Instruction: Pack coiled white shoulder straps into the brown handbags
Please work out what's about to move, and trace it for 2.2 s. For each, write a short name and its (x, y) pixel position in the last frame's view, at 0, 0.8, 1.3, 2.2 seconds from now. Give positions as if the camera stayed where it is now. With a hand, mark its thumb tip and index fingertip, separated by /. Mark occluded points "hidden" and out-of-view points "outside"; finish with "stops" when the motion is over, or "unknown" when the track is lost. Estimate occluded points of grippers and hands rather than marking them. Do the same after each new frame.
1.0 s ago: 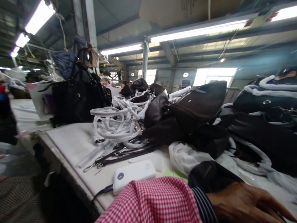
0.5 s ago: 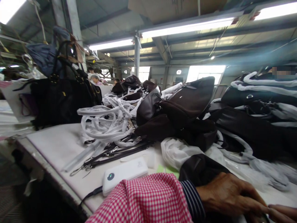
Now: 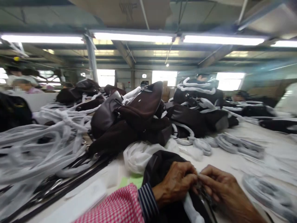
dark brown handbag with beige lining: (179, 192) (183, 186) (188, 184) (190, 209)
coiled white shoulder strap: hidden (268, 204) (268, 204) (245, 201)
left hand: (197, 180)/(199, 183) (207, 180)/(202, 190) (205, 181)/(199, 193) (180, 216)/outside
right hand: (198, 175)/(201, 184) (203, 180)/(205, 182) (203, 180)/(205, 182) (237, 214)/(224, 188)

